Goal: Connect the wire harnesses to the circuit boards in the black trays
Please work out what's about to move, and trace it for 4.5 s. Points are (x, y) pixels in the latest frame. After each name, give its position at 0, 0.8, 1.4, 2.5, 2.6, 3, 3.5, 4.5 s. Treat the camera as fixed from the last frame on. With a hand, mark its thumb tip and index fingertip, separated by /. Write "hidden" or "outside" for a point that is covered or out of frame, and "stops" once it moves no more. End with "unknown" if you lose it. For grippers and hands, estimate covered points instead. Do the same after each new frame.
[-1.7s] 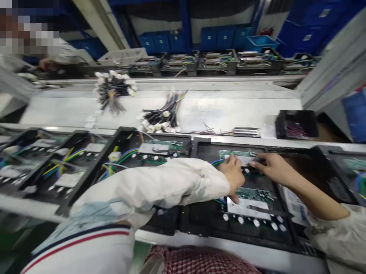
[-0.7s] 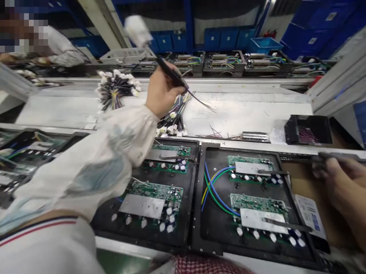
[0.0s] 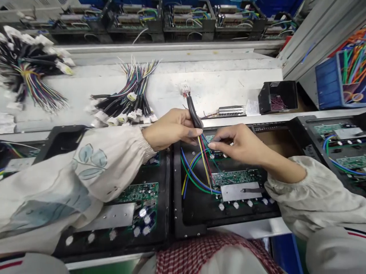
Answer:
black-sleeved wire harness with white plug: (196, 120) (182, 110) (183, 108) (185, 109) stops
dark tweezers: (224, 141) (217, 133) (215, 147) (212, 143) (216, 134) stops
left hand: (202, 135)/(207, 128) (190, 121)/(195, 116) (192, 119)/(196, 115) (196, 118)/(197, 117) stops
right hand: (209, 145)/(212, 150) (208, 135)/(208, 135) (205, 147)/(206, 146) (204, 145)/(206, 145) (206, 136)/(207, 135) stops

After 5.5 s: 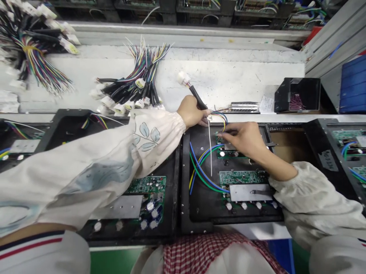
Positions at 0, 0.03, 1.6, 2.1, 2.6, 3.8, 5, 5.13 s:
black-sleeved wire harness with white plug: (200, 102) (200, 100) (203, 133) (199, 134) (217, 133) stops
black-sleeved wire harness with white plug: hidden hidden hidden hidden (220, 163) (203, 159) (204, 140) (205, 144)
dark tweezers: (230, 132) (230, 132) (239, 125) (239, 125) (258, 191) (265, 227) (258, 181) (231, 189)
left hand: (210, 113)/(209, 112) (210, 113)/(209, 112) (208, 139)/(204, 142) (154, 90)/(155, 93) (231, 195)/(229, 188) (214, 175)/(216, 168) (215, 154)/(216, 152) (215, 152)/(216, 151)
right hand: (217, 137)/(218, 138) (218, 134)/(219, 135) (231, 128)/(232, 127) (229, 129)/(230, 129) (255, 202)/(248, 194) (249, 214)/(249, 217) (239, 181)/(240, 177) (225, 191)/(227, 191)

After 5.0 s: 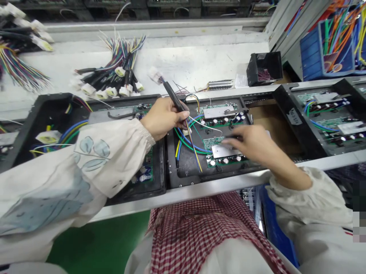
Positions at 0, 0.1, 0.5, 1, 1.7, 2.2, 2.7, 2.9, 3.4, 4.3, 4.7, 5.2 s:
black-sleeved wire harness with white plug: (178, 105) (178, 105) (179, 107) (178, 107) (180, 106) (179, 106) (180, 108) (180, 108) (179, 108) (180, 111) (178, 114) (186, 138)
dark tweezers: (233, 139) (211, 148) (213, 141) (217, 150) (210, 141) (215, 143) (213, 143) (213, 143) (217, 144) (219, 146) (208, 151) (216, 140)
left hand: (190, 115)/(188, 111) (189, 114)/(188, 110) (189, 118)/(188, 114) (189, 117)/(188, 114) (191, 119)/(190, 116) (191, 118)/(190, 117) (192, 120)/(190, 119) (192, 121)/(190, 118) (192, 120)/(191, 118) (192, 121)/(188, 118) (189, 121)/(184, 118) (185, 134)/(185, 136)
right hand: (217, 142)/(219, 140) (205, 150)/(208, 151) (205, 142)/(206, 141) (203, 151)/(207, 150) (203, 141)/(203, 140) (203, 145)/(202, 146) (205, 142)/(205, 142) (205, 142)/(205, 142) (205, 148)/(206, 145) (204, 148)/(204, 144) (200, 152)/(202, 152) (207, 144)/(207, 141)

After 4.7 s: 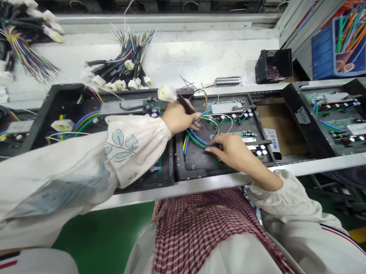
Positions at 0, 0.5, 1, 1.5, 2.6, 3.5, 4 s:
black-sleeved wire harness with white plug: (188, 108) (195, 132) (192, 136) (192, 133) stops
dark tweezers: (215, 146) (224, 135) (217, 138) (217, 138) (219, 139) (219, 140) (221, 142)
left hand: (198, 116)/(194, 112) (194, 128)/(193, 130) (204, 145)/(206, 142) (201, 160)/(195, 160) (203, 177)/(206, 177) (204, 176)/(207, 171) (204, 177)/(207, 171)
right hand: (207, 147)/(209, 147) (215, 139)/(215, 136) (211, 138)/(211, 137) (208, 138)/(212, 137) (210, 139)/(216, 141) (210, 141)/(216, 144) (213, 140)/(218, 142)

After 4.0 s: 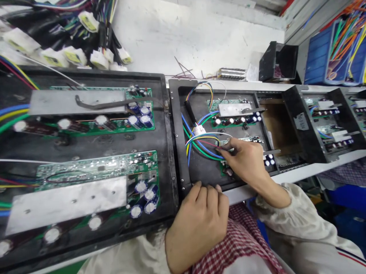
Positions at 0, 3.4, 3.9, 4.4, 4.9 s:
black tray with two circuit boards: (326, 124) (339, 123) (318, 131) (245, 147) (232, 146)
dark tweezers: (229, 151) (311, 146) (281, 154) (285, 128) (273, 127)
right hand: (220, 149)/(225, 151) (306, 140)/(308, 140) (274, 151)/(275, 148) (296, 114)/(273, 118) (275, 124)/(262, 125)

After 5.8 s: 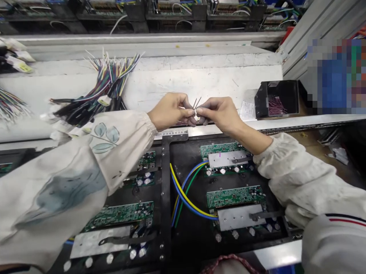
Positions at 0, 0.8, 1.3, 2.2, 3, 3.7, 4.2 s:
dark tweezers: (208, 111) (230, 124) (238, 135) (226, 141) (228, 144) (228, 143) (233, 155)
small white connector with thin wires: (197, 114) (217, 130) (219, 137) (212, 143) (219, 144) hidden hidden
left hand: (193, 115)/(191, 112) (212, 133)/(213, 133) (216, 140)/(219, 140) (209, 146)/(216, 143) (210, 146)/(210, 154) (207, 149)/(210, 156) (205, 156)/(205, 165)
right hand: (193, 109)/(197, 112) (221, 128)/(222, 128) (228, 141)/(227, 141) (219, 144)/(219, 146) (222, 146)/(220, 148) (221, 146)/(220, 150) (227, 155)/(219, 154)

